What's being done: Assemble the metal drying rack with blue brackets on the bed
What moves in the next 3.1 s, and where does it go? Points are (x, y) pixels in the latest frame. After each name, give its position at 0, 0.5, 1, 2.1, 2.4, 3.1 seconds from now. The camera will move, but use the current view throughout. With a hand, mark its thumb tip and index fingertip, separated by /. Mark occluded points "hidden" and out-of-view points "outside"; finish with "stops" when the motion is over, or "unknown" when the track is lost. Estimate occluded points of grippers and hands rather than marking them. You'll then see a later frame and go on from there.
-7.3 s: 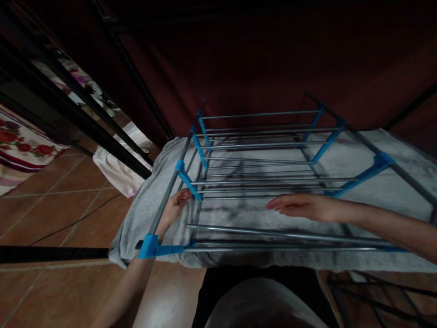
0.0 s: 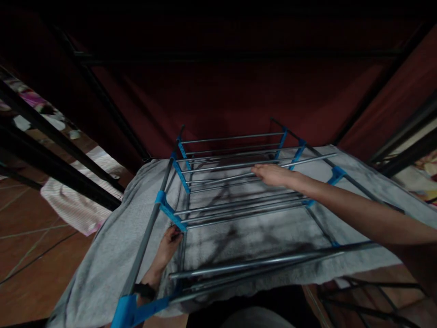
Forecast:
silver metal rod: (270, 169) (292, 182) (274, 211) (257, 225) (256, 231) (261, 226)
left hand: (183, 235)/(182, 232) (167, 225)/(164, 219) (146, 219)/(143, 209) unknown
right hand: (260, 175)/(252, 177) (293, 186)/(289, 186) (277, 213)/(275, 213) (267, 228)/(265, 233) (270, 234)/(268, 237) (345, 152)/(340, 151)

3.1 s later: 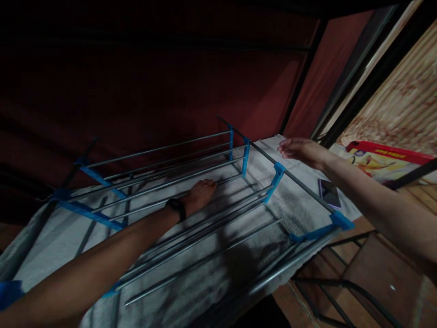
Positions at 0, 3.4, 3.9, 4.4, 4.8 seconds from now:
silver metal rod: (195, 191) (188, 191) (187, 191) (181, 192) (183, 198)
left hand: (211, 193)/(217, 187) (214, 186)/(212, 181) (204, 189)/(204, 189) (202, 197)/(201, 192) (239, 240)/(242, 247)
right hand: (283, 149)/(279, 148) (242, 176)/(245, 176) (244, 176)/(245, 176) (268, 174)/(265, 172) (312, 182)/(302, 177)

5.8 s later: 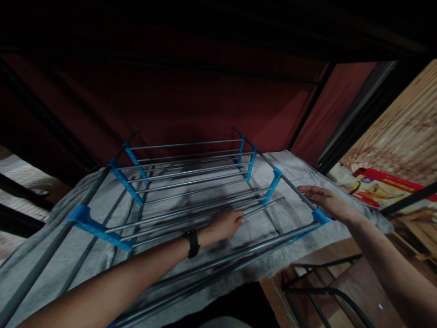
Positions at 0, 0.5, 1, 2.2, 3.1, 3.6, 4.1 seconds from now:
silver metal rod: (208, 228) (178, 215) (187, 209) (190, 208) (210, 199) (211, 201) (205, 204)
left hand: (243, 222)/(244, 224) (234, 199)/(233, 202) (234, 193)/(232, 198) (236, 193)/(235, 197) (233, 198)/(234, 197) (142, 179)/(144, 171) (89, 207)/(107, 207)
right hand: (306, 195)/(299, 190) (301, 184)/(294, 180) (281, 176)/(278, 172) (280, 176)/(275, 172) (256, 190)/(246, 179) (223, 200)/(212, 193) (95, 248)/(89, 245)

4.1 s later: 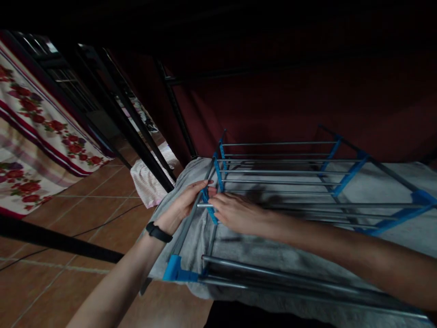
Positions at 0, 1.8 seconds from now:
right hand: (215, 212)/(211, 209) (207, 196)/(206, 199)

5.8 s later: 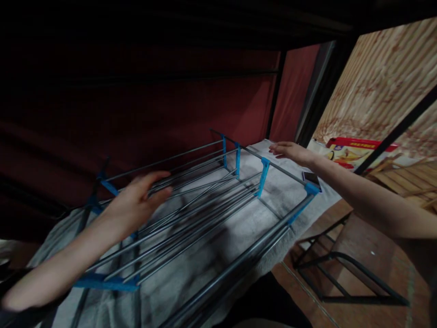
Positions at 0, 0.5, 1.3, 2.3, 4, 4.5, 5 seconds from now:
metal drying rack with blue brackets: (198, 210) (207, 200) (205, 201) (207, 203) (186, 216) (195, 209) (203, 205)
silver metal rod: (198, 219) (200, 208) (194, 208) (195, 209) (190, 212) stops
silver metal rod: hidden hidden hidden hidden (198, 233) (203, 224) (202, 224)
left hand: (171, 185)/(171, 174) (255, 180)/(254, 177) (256, 174)/(260, 169) (257, 176)/(259, 175) (246, 186)/(246, 182) (241, 201)/(242, 193) (246, 193)/(248, 192)
right hand: (272, 149)/(269, 150) (265, 160)/(262, 163) (257, 164)/(258, 168) (257, 166)/(257, 171) (262, 169)/(259, 170) unknown

